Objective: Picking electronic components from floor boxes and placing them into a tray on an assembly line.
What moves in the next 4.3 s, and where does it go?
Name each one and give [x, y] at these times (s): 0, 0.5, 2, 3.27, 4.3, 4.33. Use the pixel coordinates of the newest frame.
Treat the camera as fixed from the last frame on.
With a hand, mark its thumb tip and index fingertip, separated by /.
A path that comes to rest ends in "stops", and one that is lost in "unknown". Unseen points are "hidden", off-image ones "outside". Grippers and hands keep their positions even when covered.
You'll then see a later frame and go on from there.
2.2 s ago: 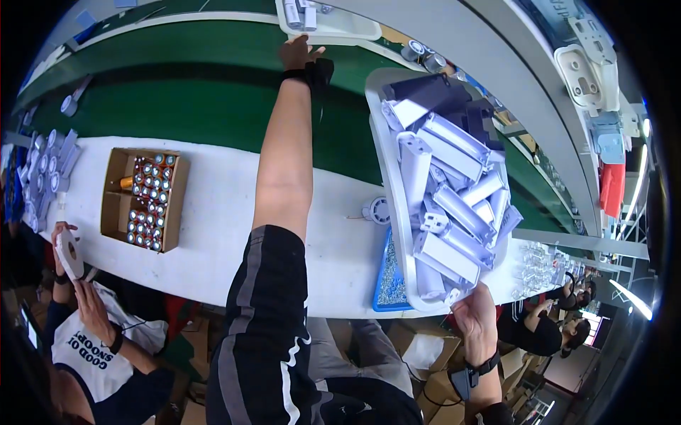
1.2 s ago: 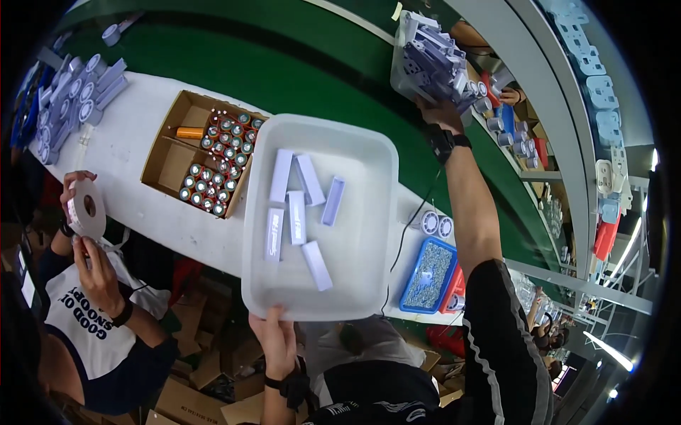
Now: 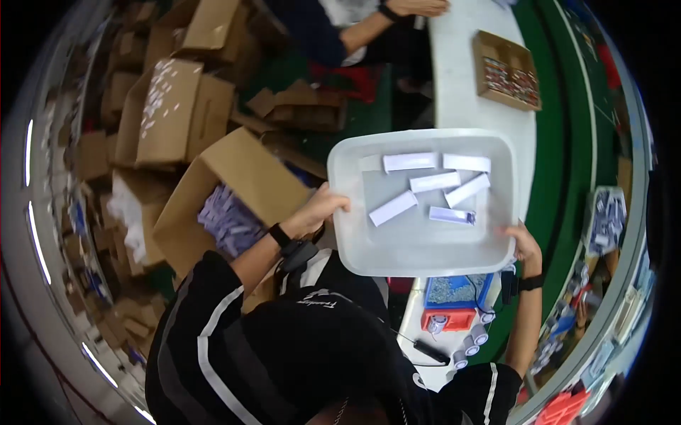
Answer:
white plastic tray of lavender parts: [424, 202] [238, 247] [203, 244] [228, 222] [250, 190] [250, 189]
large cardboard box of lavender parts: [232, 212] [220, 227] [249, 246] [233, 266] [225, 234] [222, 232]
left hand: [347, 206]/[355, 188] [224, 282]/[221, 277] [238, 308]/[236, 310] [186, 239]/[180, 247] [172, 228]/[161, 235] [169, 237]/[159, 244]
right hand: [499, 230]/[493, 211] [354, 240]/[351, 197] [271, 229]/[242, 205] [273, 226]/[277, 191] [314, 170]/[313, 163] [314, 171]/[313, 164]

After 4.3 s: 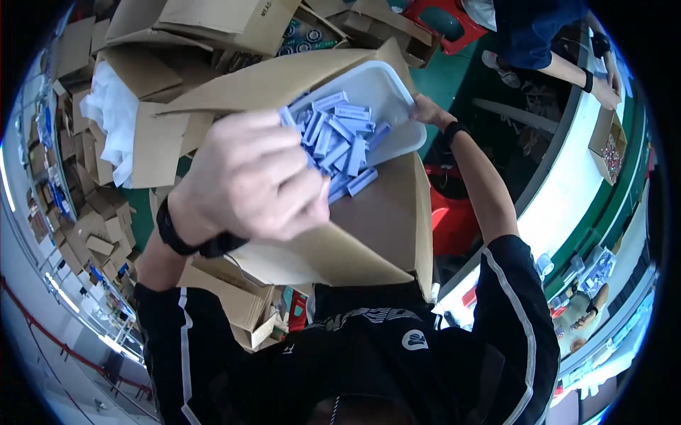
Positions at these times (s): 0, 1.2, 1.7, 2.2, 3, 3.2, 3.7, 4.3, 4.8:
white plastic tray of lavender parts: [356, 117] [306, 184] [272, 175] [291, 251] [491, 264] [517, 239] [493, 279] hidden hidden
large cardboard box of lavender parts: [325, 172] [318, 172] [317, 169] [314, 183] [302, 224] [297, 225] [310, 244] [322, 259] [322, 259]
left hand: [308, 192]/[277, 203] [227, 233]/[219, 232] [340, 252]/[321, 233] [304, 261]/[289, 246] [321, 292]/[312, 282] [308, 293]/[305, 290] [328, 311]/[324, 307] [296, 230]/[288, 224] [299, 224]/[289, 219]
right hand: [408, 118]/[406, 109] [385, 140]/[382, 132] [358, 127]/[352, 122] [400, 220]/[392, 200] [468, 263]/[475, 260] [484, 232]/[486, 229] [405, 258]/[408, 244] [364, 215]/[387, 206] [333, 257]/[323, 239]

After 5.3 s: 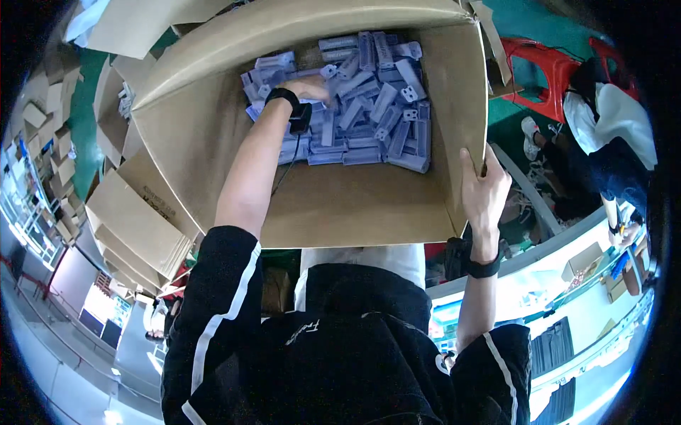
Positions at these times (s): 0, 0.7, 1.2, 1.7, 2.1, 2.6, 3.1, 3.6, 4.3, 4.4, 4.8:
large cardboard box of lavender parts: [325, 122] [320, 136] stops
white foam wrapping sheet: hidden [330, 148] [259, 120] [245, 143] [242, 139] [238, 142] [242, 140] [244, 137] [251, 133] [254, 132] [297, 116]
left hand: [325, 110]/[319, 92] [309, 173]/[312, 152] [248, 128]/[243, 111] [228, 127]/[224, 116] [231, 128]/[225, 120] [231, 132]/[225, 125] [236, 135]/[230, 128] [239, 137]/[232, 127] [246, 139]/[238, 126] stops
right hand: [464, 158]/[471, 147] [367, 125]/[354, 99] [313, 115]/[315, 98] [304, 124]/[311, 115] [309, 111]/[305, 99] [321, 134]/[312, 120] [325, 147]/[324, 127] [335, 163]/[332, 142] [341, 163]/[345, 143] [339, 165]/[345, 147] [344, 166]/[354, 151]

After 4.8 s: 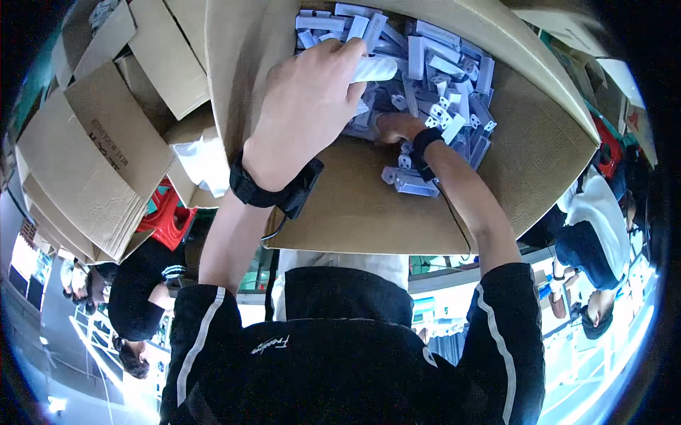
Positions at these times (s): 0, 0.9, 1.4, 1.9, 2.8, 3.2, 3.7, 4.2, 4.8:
large cardboard box of lavender parts: [392, 115] [392, 115] [392, 115] [392, 115] [433, 85] [389, 92] [407, 94] [389, 53] [368, 30]
white foam wrapping sheet: [371, 74] [542, 163] [409, 232] [248, 327] [248, 149] hidden hidden hidden hidden
left hand: [354, 81]/[356, 56] [423, 128]/[402, 56] [418, 245]/[414, 223] [231, 358]/[175, 336] [269, 136]/[270, 131] [206, 198]/[205, 188] [280, 194]/[267, 163] [178, 122]/[159, 104] outside
right hand: [373, 143]/[383, 130] [629, 211]/[622, 231] [466, 233]/[484, 200] [276, 316]/[287, 260] [514, 213]/[526, 206] [535, 201]/[540, 194] [552, 152]/[558, 141] [538, 138]/[544, 126] [472, 64]/[457, 61]

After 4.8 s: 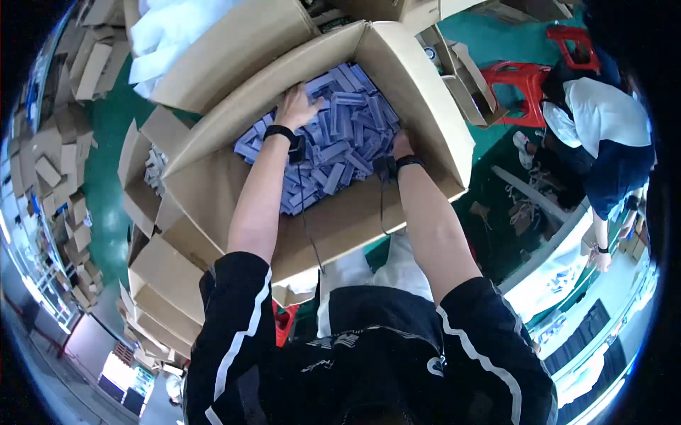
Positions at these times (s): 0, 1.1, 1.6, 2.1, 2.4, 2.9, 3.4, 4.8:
bunch of lavender plastic parts: hidden [343, 147] [351, 140] [337, 149] [320, 149] [318, 146] [516, 227] [557, 306]
left hand: [323, 101]/[304, 86] [325, 132]/[316, 129] [354, 125]/[328, 117] [334, 134]/[322, 121] [317, 145]/[304, 127] [319, 157]/[293, 117] [526, 259]/[528, 177] [553, 309]/[565, 304]
right hand: [396, 117]/[392, 119] [365, 135]/[354, 145] [374, 141]/[358, 144] [352, 141]/[345, 142] [336, 145]/[345, 139] [341, 155]/[359, 132] [526, 240]/[526, 196] [543, 310]/[544, 317]

